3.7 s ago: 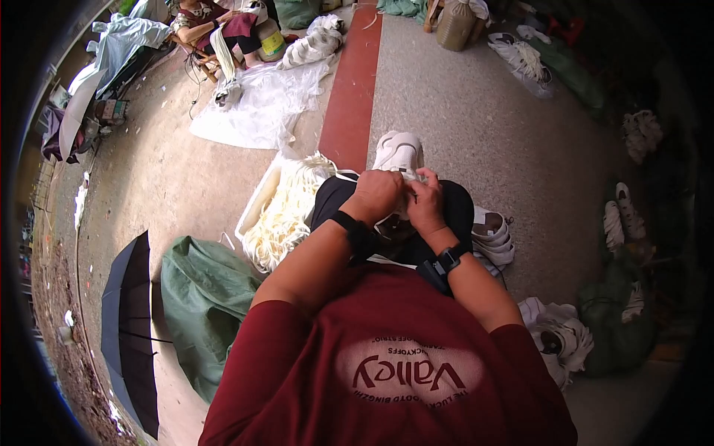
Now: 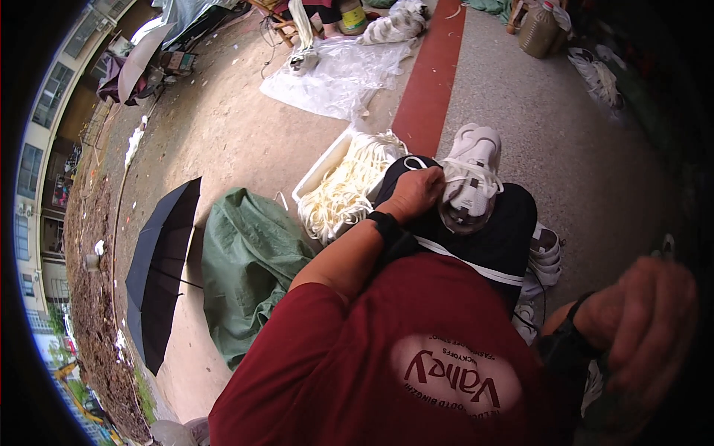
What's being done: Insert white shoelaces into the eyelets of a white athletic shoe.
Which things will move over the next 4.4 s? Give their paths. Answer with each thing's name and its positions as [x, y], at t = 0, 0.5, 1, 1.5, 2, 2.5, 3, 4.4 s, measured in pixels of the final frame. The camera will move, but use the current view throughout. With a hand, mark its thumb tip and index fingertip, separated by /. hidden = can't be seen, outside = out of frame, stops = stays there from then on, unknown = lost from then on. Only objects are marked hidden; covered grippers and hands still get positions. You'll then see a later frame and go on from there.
left hand: [440, 185]/[436, 181] [431, 185]/[430, 181] [448, 183]/[448, 176] [450, 175]/[445, 173] [379, 185]/[382, 178] [455, 177]/[451, 171] [466, 160]/[460, 167] [462, 173]/[461, 171]
right hand: [662, 298]/[639, 311] [546, 189]/[533, 181] [491, 196]/[494, 188] [497, 203]/[502, 200] [556, 253]/[550, 260] [482, 202]/[491, 190] [481, 190]/[488, 189] [487, 175]/[487, 177]

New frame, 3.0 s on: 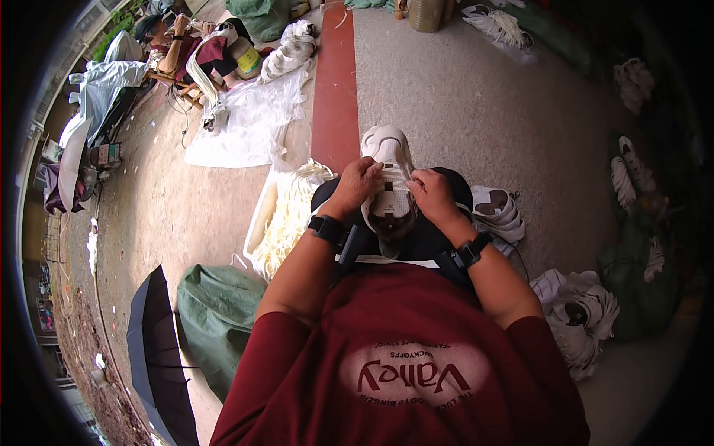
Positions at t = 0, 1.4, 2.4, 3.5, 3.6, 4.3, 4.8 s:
left hand: [381, 164]/[380, 173] [381, 179]/[380, 177] [381, 177]/[380, 177] [374, 179]/[373, 175] [374, 178]/[373, 174] [366, 185]/[364, 182] [329, 206]/[329, 199]
right hand: [407, 186]/[414, 183] [408, 170]/[409, 172] [427, 162]/[431, 167] [414, 186]/[412, 178] [413, 181]/[411, 174] [417, 183]/[419, 191] [445, 187]/[450, 172]

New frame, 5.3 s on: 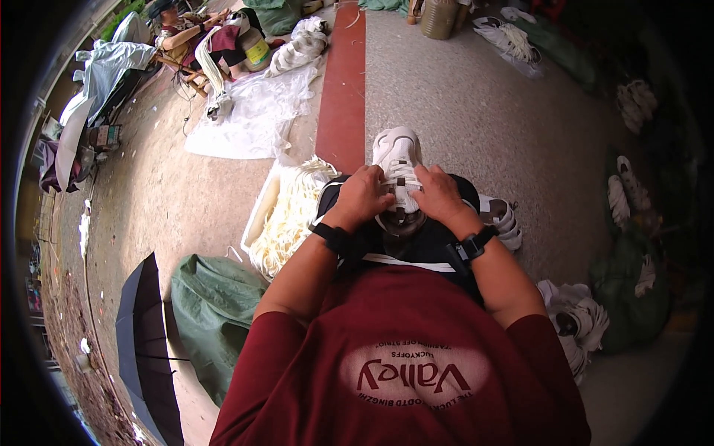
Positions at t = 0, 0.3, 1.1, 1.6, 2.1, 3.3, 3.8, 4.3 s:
left hand: [391, 195]/[381, 178] [392, 182]/[389, 187] [381, 189]/[379, 188] [389, 190]/[385, 171] [384, 185]/[383, 170] [394, 189]/[391, 184] [369, 189]/[368, 191] [266, 237]/[267, 238]
right hand: [415, 191]/[420, 174] [415, 184]/[425, 182] [424, 194]/[426, 192] [424, 205]/[418, 197] [423, 199]/[417, 188] [430, 195]/[419, 188] [442, 194]/[435, 185] [528, 233]/[526, 234]

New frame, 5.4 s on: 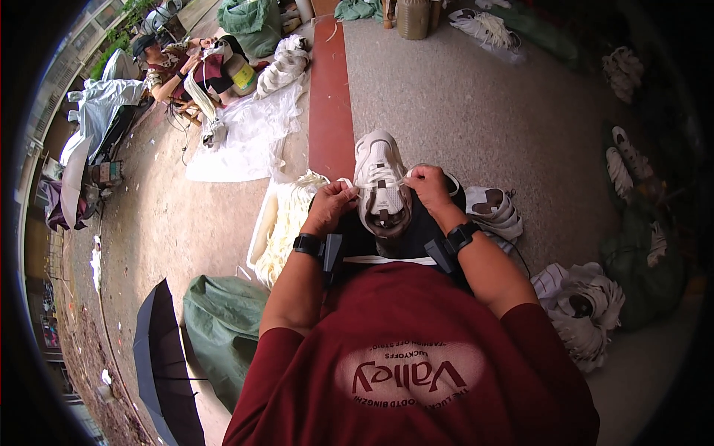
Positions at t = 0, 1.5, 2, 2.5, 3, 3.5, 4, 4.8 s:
white athletic shoe: [382, 184] [380, 180] [383, 176] [383, 172] [389, 168] [383, 183] [380, 180] [381, 186]
white shoelace: [382, 180] [374, 189] [377, 181] [378, 176] [377, 179] [388, 187] [363, 185] [380, 188]
left hand: [355, 188]/[349, 193] [357, 217]/[354, 223] [363, 181]/[360, 182] [370, 185]/[363, 190] [374, 190]/[372, 189] [373, 199]/[364, 200] [361, 206]/[356, 205] [351, 204]/[348, 205]
right hand: [405, 180]/[411, 184] [387, 193]/[392, 193] [383, 198]/[380, 189] [384, 192]/[378, 186] [384, 187]/[384, 188] [431, 175]/[429, 180] [377, 185]/[375, 183] [422, 196]/[422, 193]

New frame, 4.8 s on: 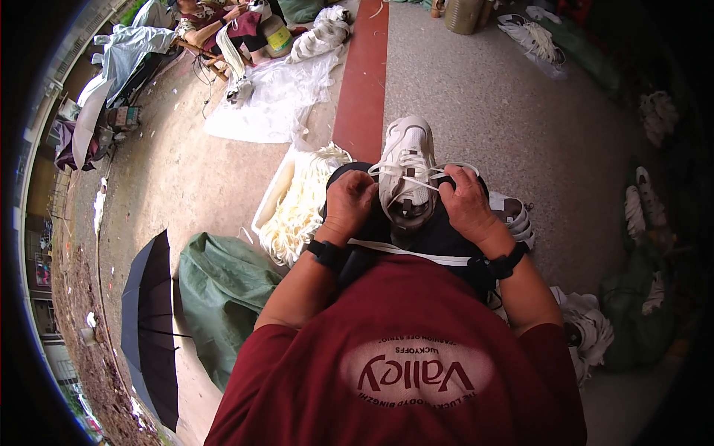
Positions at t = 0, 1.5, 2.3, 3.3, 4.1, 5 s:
white shoelace: [406, 174] [424, 187] [410, 186] stops
left hand: [373, 185]/[369, 186] [373, 199]/[371, 196] [350, 189]/[348, 183] [397, 202]/[389, 187] [348, 193]/[344, 193] [332, 208]/[330, 206]
right hand: [448, 191]/[449, 189] [475, 235]/[482, 236] [462, 220]/[467, 202] [432, 172]/[432, 171] [452, 166]/[454, 168] [451, 194]/[455, 196]

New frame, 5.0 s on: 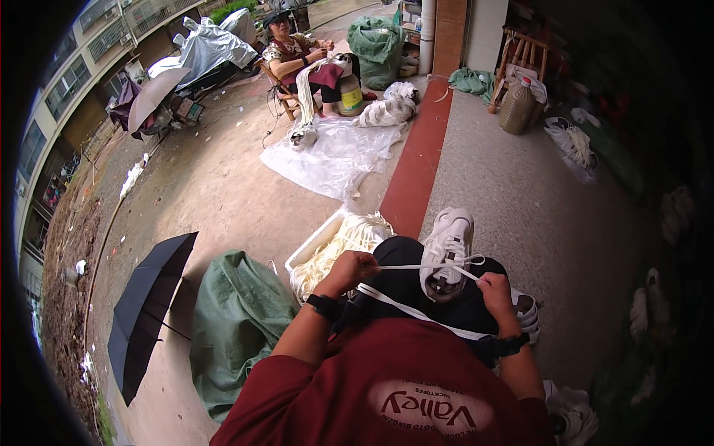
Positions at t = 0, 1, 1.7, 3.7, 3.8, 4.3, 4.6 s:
left hand: [376, 270]/[374, 268] [350, 271]/[343, 275] [430, 262]/[426, 268] [444, 283]/[439, 280] [442, 287]/[437, 283] [436, 291]/[427, 293] [430, 251]/[426, 255]
right hand: [478, 281]/[481, 283] [538, 302]/[539, 305] [472, 270]/[476, 273] [460, 274]/[462, 278] [462, 274]/[464, 278] [457, 277]/[462, 278] [435, 273]/[436, 272]

